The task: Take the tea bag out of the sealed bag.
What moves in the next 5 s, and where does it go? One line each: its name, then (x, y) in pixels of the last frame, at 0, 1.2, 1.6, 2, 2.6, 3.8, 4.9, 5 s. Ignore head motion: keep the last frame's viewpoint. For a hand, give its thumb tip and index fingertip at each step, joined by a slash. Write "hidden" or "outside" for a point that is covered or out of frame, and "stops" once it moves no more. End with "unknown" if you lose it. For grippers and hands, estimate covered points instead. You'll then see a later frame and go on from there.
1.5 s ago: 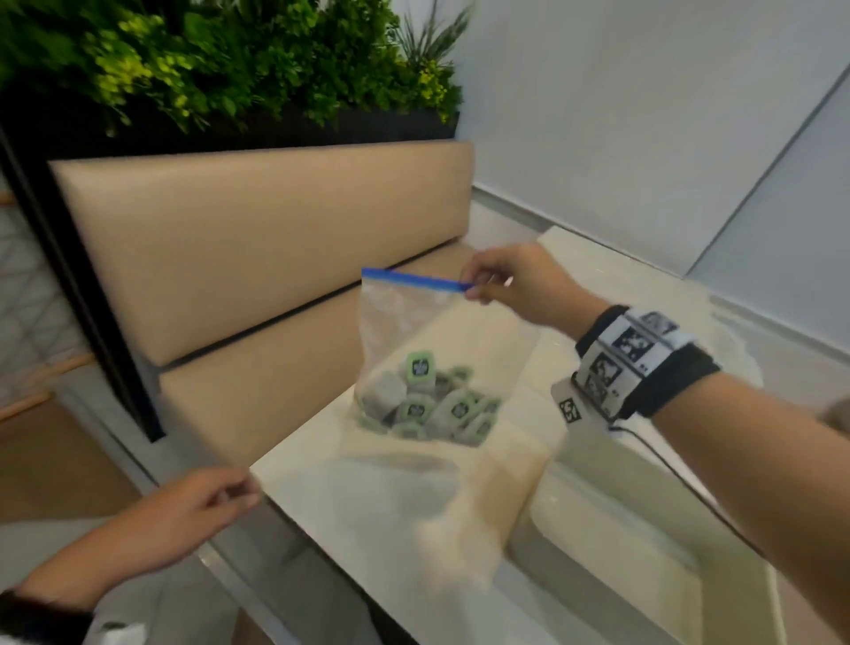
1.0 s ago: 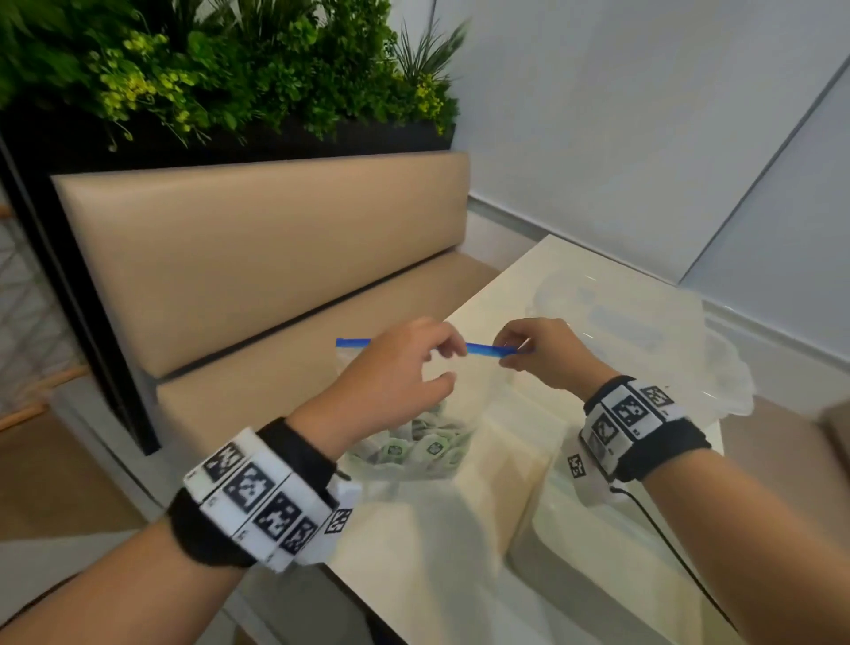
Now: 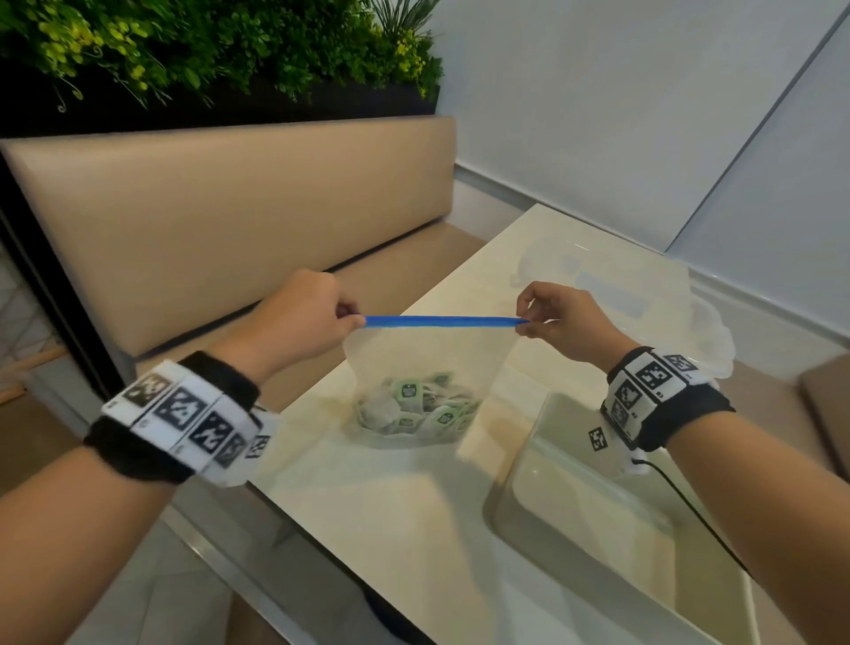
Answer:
clear zip bag with blue seal: (425, 383) (392, 399) (382, 408) (382, 415) (390, 400) (367, 413) (363, 404) (363, 401)
handful of tea bags: hidden hidden hidden hidden hidden (377, 392) (397, 337) (404, 328)
left hand: (365, 316)/(364, 324) (378, 363)/(371, 345) (342, 364)/(349, 333) (343, 361)/(344, 358) (363, 354)/(376, 359) (360, 395)/(379, 341) (362, 359)/(378, 326) (357, 345)/(363, 310)
right hand: (521, 330)/(521, 317) (453, 384)/(439, 346) (405, 362)/(403, 372) (428, 372)/(429, 357) (431, 402)/(437, 364) (385, 398)/(364, 373) (400, 348)/(377, 342) (404, 340)/(385, 332)

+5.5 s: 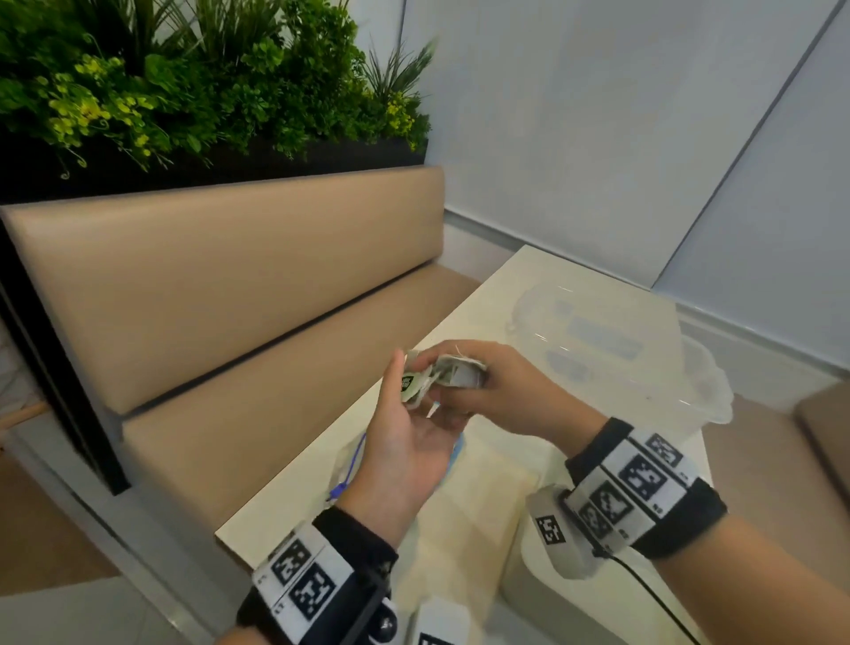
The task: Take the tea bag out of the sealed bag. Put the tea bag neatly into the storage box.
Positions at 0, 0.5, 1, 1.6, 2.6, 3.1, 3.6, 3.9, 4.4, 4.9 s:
handful of tea bags: (441, 379) (516, 392) (504, 432) (496, 430) (487, 440) (453, 444) (458, 458) (462, 457) (481, 465) (500, 473)
tea bag with green tag: hidden hidden hidden hidden (524, 405) (586, 455) (554, 505) (555, 492) (569, 489) (569, 489)
tea bag with green tag: hidden hidden hidden hidden (489, 427) (456, 431) (458, 447) (463, 445) (484, 453) (508, 455)
tea bag with green tag: hidden hidden hidden hidden hidden hidden hidden hidden (474, 492) (499, 498)
left hand: (407, 349)/(449, 355) (481, 397)/(480, 370) (488, 391)/(518, 393) (504, 410)/(511, 394) (486, 403)/(502, 401) (457, 408)/(468, 404) (461, 425)/(470, 418) (466, 425)/(475, 419) (484, 429)/(499, 425) (494, 431)/(525, 429)
right hand: (433, 393)/(414, 367) (516, 370)/(505, 349) (489, 392)/(497, 376) (514, 409)/(510, 387) (530, 401)/(503, 392) (615, 446)/(585, 457) (583, 503)/(552, 505) (585, 502)/(552, 494) (577, 433)/(553, 433) (509, 463)/(522, 439)

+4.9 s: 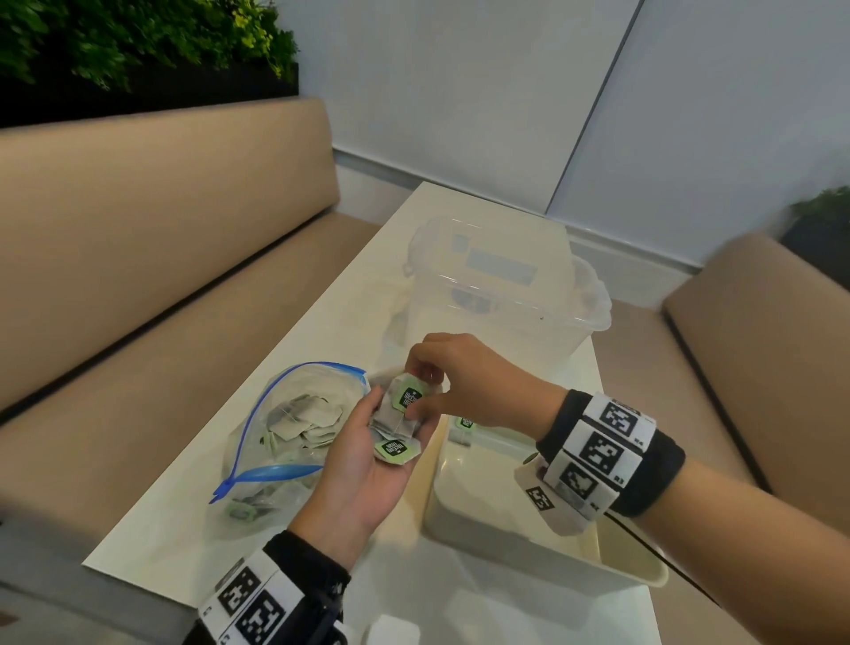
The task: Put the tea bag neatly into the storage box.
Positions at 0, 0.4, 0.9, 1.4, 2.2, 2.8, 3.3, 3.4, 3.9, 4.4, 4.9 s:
handful of tea bags: (397, 423) (380, 412) (375, 407) (379, 404) (379, 385) (368, 384) (354, 389) (353, 386) (370, 390) (390, 401) (401, 401)
tea bag with green tag: (402, 403) (440, 362) (461, 445) (461, 434) (457, 438) (452, 443) hidden hidden hidden hidden hidden
tea bag with green tag: (396, 450) (377, 447) (370, 444) (373, 437) (377, 428) (458, 416) (460, 445) (458, 447) (459, 441) stops
tea bag with green tag: hidden hidden hidden hidden hidden (378, 382) (364, 385) (362, 384) (381, 386) (407, 394) (408, 393)
left hand: (386, 382)/(417, 374) (365, 379)/(391, 368) (359, 377)/(383, 365) (361, 373)/(387, 364) (359, 370)/(396, 356) (351, 369)/(372, 359) (336, 372)/(362, 360) (334, 370)/(359, 358) (354, 372)/(378, 360) (381, 373)/(405, 364) (393, 367)/(417, 363)
right hand: (403, 411)/(415, 384) (446, 346)/(446, 346) (488, 435)/(471, 441) (476, 415)/(468, 413) (397, 438)/(376, 419) (474, 388)/(467, 396) (478, 446)/(469, 448) (478, 434)/(465, 440) (474, 389)/(465, 394) (418, 376)/(407, 367) (416, 397)/(389, 368)

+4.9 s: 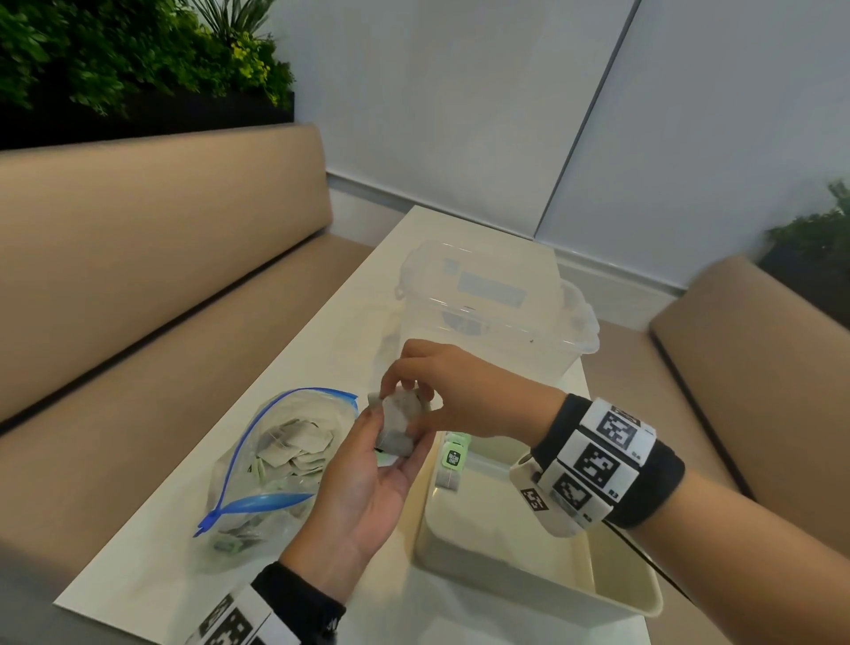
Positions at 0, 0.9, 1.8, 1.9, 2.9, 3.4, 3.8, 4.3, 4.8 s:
handful of tea bags: (393, 426) (373, 413) (367, 408) (374, 411) (373, 416) (371, 413) (410, 430) (463, 441) (445, 504)
tea bag with green tag: (400, 418) (473, 425) (449, 477) (448, 479) hidden hidden hidden hidden hidden
tea bag with green tag: hidden (380, 395) (375, 392) (381, 394) (450, 485) (444, 490) (447, 491) (447, 491) hidden
left hand: (385, 391)/(408, 387) (361, 392)/(382, 381) (357, 388)/(376, 379) (364, 389)/(384, 381) (373, 405)/(382, 388) (379, 411)/(382, 399) (403, 421)/(398, 403) (392, 405)/(380, 382) (296, 411)/(297, 408)
right hand: (408, 422)/(380, 393) (477, 413)/(463, 406) (480, 458)/(450, 465) (475, 455)/(450, 455) (461, 480)/(458, 472) (450, 473)/(473, 475) (430, 395)/(422, 384) (465, 431)/(465, 426) (450, 499)/(452, 486)

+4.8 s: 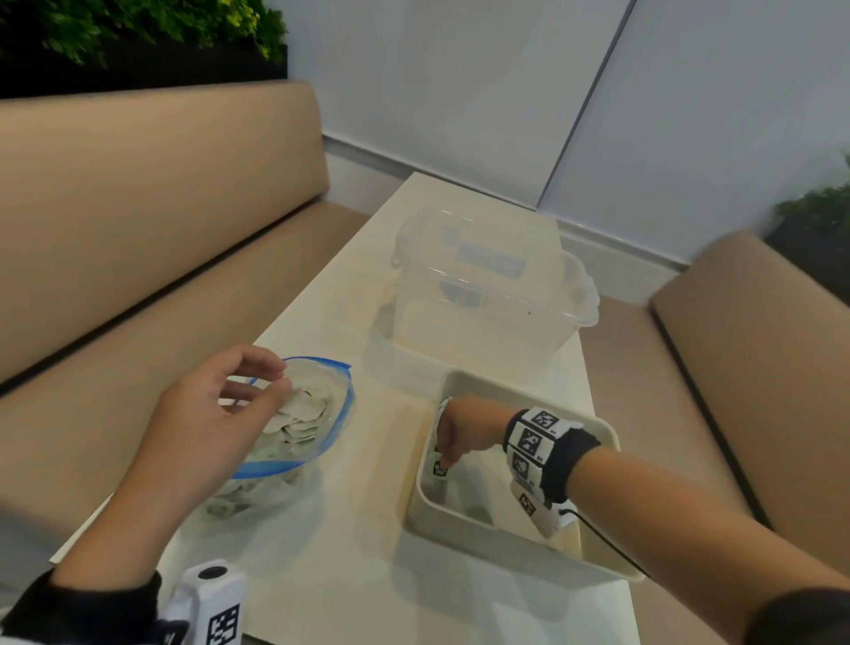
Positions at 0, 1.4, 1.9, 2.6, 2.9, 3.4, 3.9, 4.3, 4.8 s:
clear zip bag with blue seal: (286, 439) (242, 457) (223, 473) (221, 472) (216, 476) (218, 473) (229, 469) stops
handful of tea bags: hidden hidden hidden (233, 415) (239, 412) (257, 388) (330, 373) (390, 362) (363, 395)
left hand: (285, 379)/(285, 376) (190, 466)/(228, 373) (182, 461)/(211, 366) (198, 427)/(204, 357) (193, 437)/(209, 362) (207, 427)/(208, 355) (299, 371)/(291, 313) (335, 368)/(341, 339) (324, 360)/(366, 356)
right hand: (443, 468)/(445, 455) (242, 445)/(228, 422) (223, 450)/(206, 438) (240, 414)/(209, 413) (254, 400)/(217, 409) (263, 384)/(238, 380) (313, 380)/(299, 365) (380, 364)/(374, 336) (353, 377)/(334, 354)

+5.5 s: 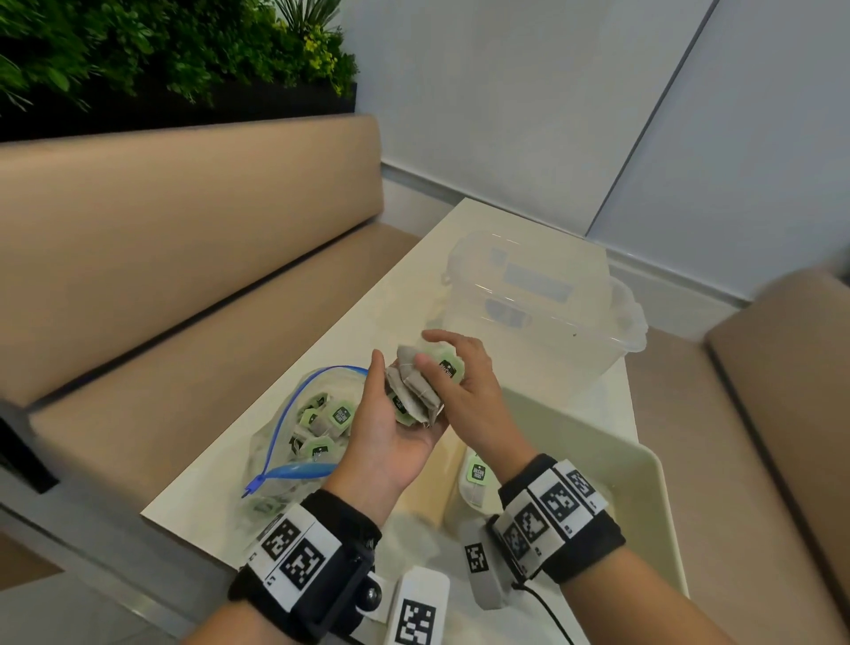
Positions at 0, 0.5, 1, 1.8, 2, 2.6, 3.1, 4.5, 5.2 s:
handful of tea bags: (420, 386) (399, 377) (391, 389) (383, 399) (387, 399) (413, 396) (426, 414) (415, 398) (441, 410)
tea bag with green tag: (446, 367) (423, 364) (435, 372) (476, 491) (475, 487) stops
tea bag with green tag: hidden hidden (402, 375) (402, 391) (407, 389) (427, 371) (455, 362) (478, 496) (478, 496)
left hand: (383, 346)/(433, 349) (406, 351)/(410, 341) (404, 363)/(407, 356) (404, 383)/(402, 367) (408, 383)/(406, 366) (420, 367)/(434, 367) (436, 390)/(446, 378) (409, 358)/(430, 362) (421, 370)/(457, 369)
right hand: (417, 354)/(422, 336) (413, 368)/(421, 343) (438, 353)/(440, 347) (494, 480)/(479, 483) (499, 474)/(480, 480) (442, 364)/(452, 383) (461, 354)/(470, 352) (483, 451)/(500, 454) (462, 419)/(461, 394)

